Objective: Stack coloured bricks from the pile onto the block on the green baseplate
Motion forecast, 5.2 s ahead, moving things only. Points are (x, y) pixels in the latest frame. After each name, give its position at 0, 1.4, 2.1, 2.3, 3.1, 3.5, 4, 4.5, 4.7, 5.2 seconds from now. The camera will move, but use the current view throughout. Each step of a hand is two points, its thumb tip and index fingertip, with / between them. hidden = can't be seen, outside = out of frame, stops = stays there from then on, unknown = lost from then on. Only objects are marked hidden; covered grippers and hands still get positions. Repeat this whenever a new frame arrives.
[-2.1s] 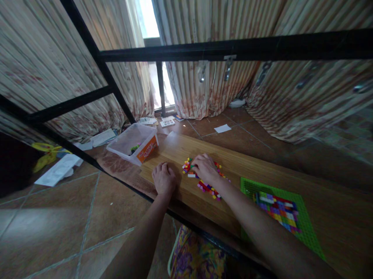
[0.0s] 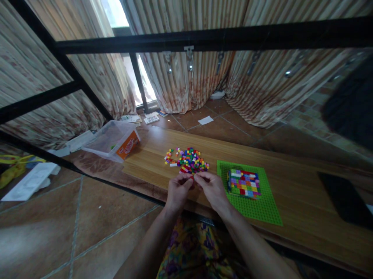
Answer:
small red brick: (193, 177) (219, 188) (244, 176) (243, 175) (271, 176) (257, 177) (252, 175) (251, 174) (251, 174) hidden
left hand: (196, 179)/(194, 178) (217, 190)/(214, 185) (205, 184)/(202, 180) (205, 182)/(202, 179) (206, 182)/(203, 179) (217, 184)/(213, 181) (262, 193)/(259, 179) (264, 196)/(255, 177) (263, 197)/(256, 178) (247, 198)/(248, 186)
right hand: (193, 175)/(193, 178) (220, 190)/(217, 190) (247, 178)/(240, 175) (246, 178)/(239, 175) (273, 179)/(269, 177) (262, 178)/(254, 177) (258, 176)/(253, 176) (253, 173)/(253, 171) (252, 174)/(253, 172) (256, 176)/(255, 175)

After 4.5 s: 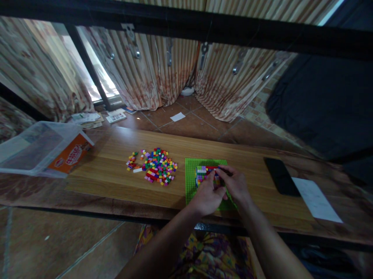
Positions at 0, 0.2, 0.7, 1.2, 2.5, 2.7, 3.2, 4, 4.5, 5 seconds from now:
left hand: (225, 190)/(218, 172) (225, 191)/(219, 173) (210, 196)/(211, 182) (144, 186)/(146, 182) (210, 194)/(206, 194) (218, 190)/(214, 191) (220, 184)/(219, 184) (219, 174)/(217, 178) (218, 172)/(217, 176) (217, 173)/(215, 174)
right hand: (217, 169)/(217, 167) (216, 170)/(217, 167) (219, 171)/(219, 170) (233, 177)/(234, 175) (209, 200)/(203, 194) (216, 195)/(210, 191) (221, 186)/(217, 184) (227, 175)/(224, 174) (223, 171)/(220, 171) (219, 170)/(219, 169)

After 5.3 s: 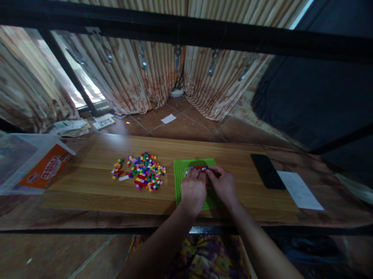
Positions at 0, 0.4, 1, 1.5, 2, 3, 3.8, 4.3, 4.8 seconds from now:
left hand: (202, 177)/(203, 177) (198, 186)/(200, 185) (141, 197)/(144, 193) (162, 184)/(163, 185) (184, 182)/(188, 182) (202, 182)/(203, 177) (174, 188)/(172, 174) (95, 187)/(89, 179) (95, 175)/(96, 171)
right hand: (207, 170)/(206, 169) (207, 170)/(206, 170) (213, 184)/(212, 183) (209, 188)/(207, 188) (227, 182)/(223, 183) (222, 184)/(218, 183) (220, 185)/(217, 184) (222, 179)/(220, 178) (147, 194)/(143, 194)

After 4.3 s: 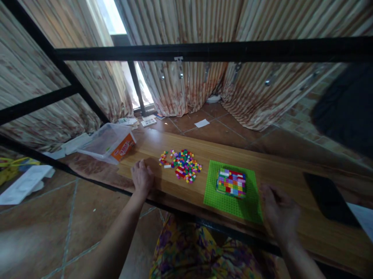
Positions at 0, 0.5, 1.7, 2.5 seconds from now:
long white brick: (167, 166) (167, 166) (182, 175) (185, 179)
left hand: (148, 167)/(144, 160) (148, 158)/(148, 156) (170, 169)/(169, 166) (188, 181)/(190, 178)
right hand: (264, 186)/(261, 186) (188, 181)/(184, 181) (183, 175)/(185, 177) (187, 178)/(186, 180)

